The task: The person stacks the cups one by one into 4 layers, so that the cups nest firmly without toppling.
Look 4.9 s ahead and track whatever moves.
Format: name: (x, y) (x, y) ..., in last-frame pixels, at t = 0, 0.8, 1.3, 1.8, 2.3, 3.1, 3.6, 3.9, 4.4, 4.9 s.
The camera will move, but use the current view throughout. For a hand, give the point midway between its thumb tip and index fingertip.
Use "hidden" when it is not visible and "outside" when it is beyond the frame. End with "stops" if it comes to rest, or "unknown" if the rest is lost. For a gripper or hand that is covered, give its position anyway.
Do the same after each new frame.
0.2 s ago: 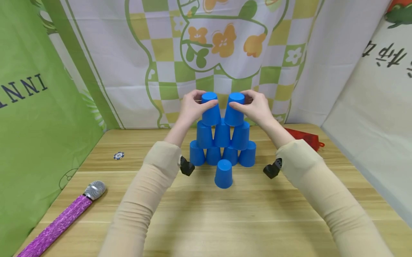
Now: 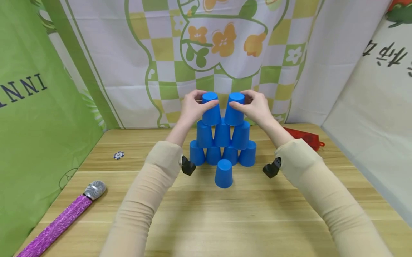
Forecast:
left hand: (215, 98) (217, 99) (218, 100) (215, 98) (199, 103) (188, 133) (194, 144) (197, 146) stops
right hand: (237, 100) (235, 102) (235, 102) (240, 100) (254, 102) (249, 149) (233, 165) (227, 167) (225, 167) (229, 165)

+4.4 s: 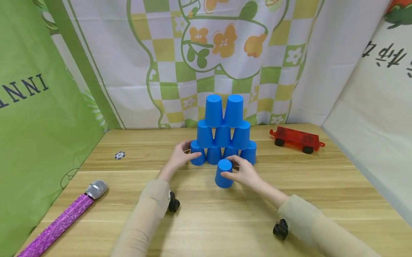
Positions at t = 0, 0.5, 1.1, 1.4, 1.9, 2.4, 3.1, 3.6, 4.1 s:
blue plastic cup: (224, 173) (227, 173) (252, 149) (262, 121) (246, 81) (229, 81) (225, 84) stops
left hand: (201, 146) (200, 147) (200, 147) (201, 148) (201, 148) (201, 148) (201, 148) (201, 148) (194, 141)
right hand: (226, 166) (229, 165) (256, 137) (266, 108) (250, 66) (231, 69) (228, 72) (228, 72) (238, 73)

